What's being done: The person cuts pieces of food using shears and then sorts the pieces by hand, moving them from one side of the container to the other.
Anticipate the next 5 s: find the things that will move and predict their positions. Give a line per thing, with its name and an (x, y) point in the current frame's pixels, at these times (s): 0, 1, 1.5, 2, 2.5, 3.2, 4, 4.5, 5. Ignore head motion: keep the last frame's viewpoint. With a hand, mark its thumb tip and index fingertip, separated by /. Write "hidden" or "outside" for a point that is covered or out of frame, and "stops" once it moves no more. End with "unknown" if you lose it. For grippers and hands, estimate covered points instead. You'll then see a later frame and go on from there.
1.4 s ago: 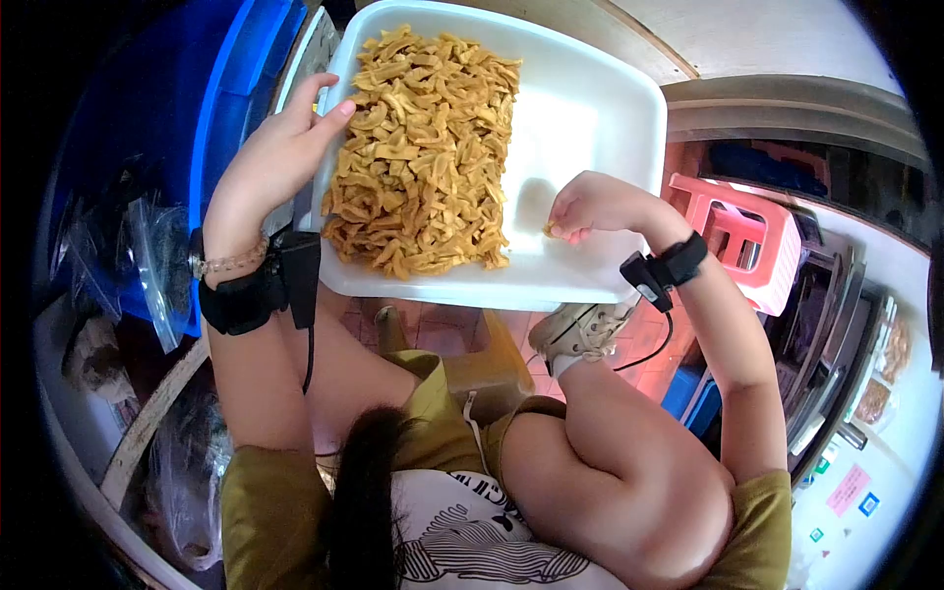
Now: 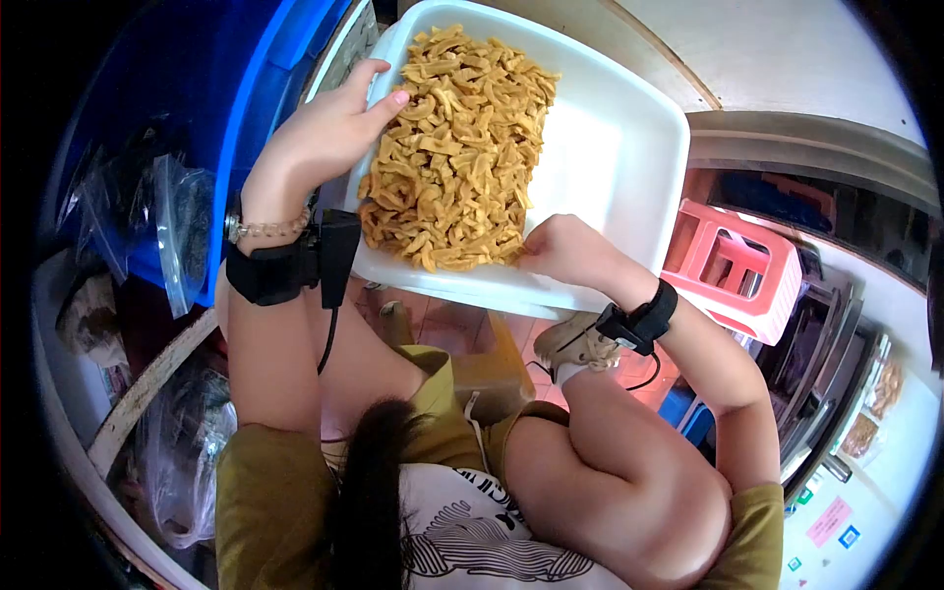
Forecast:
small bunch of yellow food strips: (521, 254) (488, 165) hidden hidden hidden hidden hidden hidden hidden
small bunch of yellow food strips: hidden hidden hidden hidden (525, 238) (579, 240) (480, 107) hidden hidden
left hand: (405, 89)/(381, 67) (355, 140)/(383, 63) (359, 154)/(387, 62) stops
right hand: (524, 261)/(535, 255) (505, 194)/(532, 210) (610, 188)/(604, 179) (544, 224)/(530, 217) (517, 256)/(526, 248) (578, 233)/(581, 237) (488, 98)/(498, 101) (567, 185)/(562, 162) (537, 252)/(532, 234)

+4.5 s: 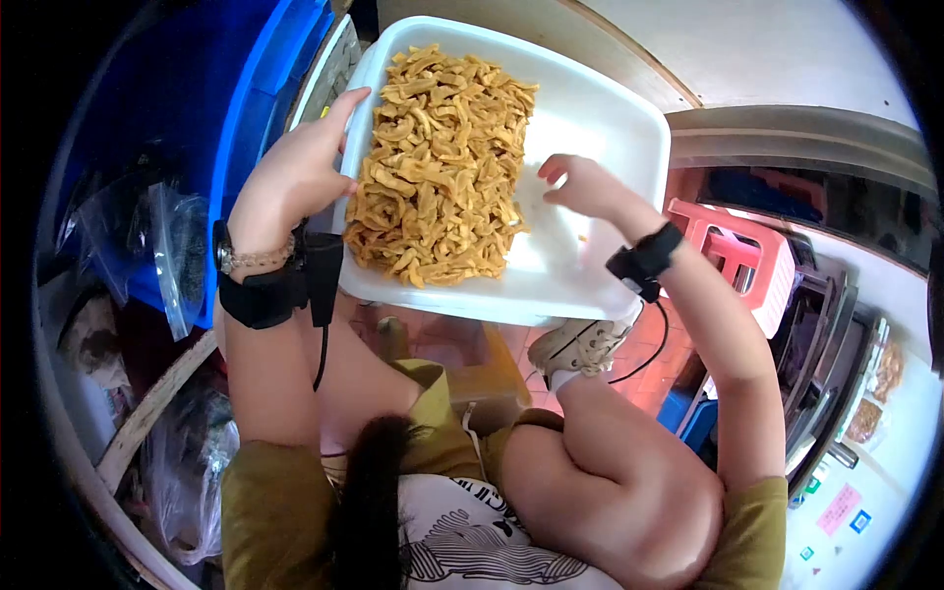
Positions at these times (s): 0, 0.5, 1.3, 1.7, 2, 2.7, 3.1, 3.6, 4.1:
small bunch of yellow food strips: hidden (517, 259) (542, 264) (516, 261) (529, 263) (541, 280) (550, 293) (435, 138) hidden
right hand: (550, 194)/(544, 172) (524, 262)/(518, 244) (564, 255)/(556, 256) (525, 269)/(511, 254) (540, 255)/(534, 242) (534, 282)/(533, 280) (532, 286)/(527, 281) (485, 118)/(464, 112) (552, 266)/(542, 260)

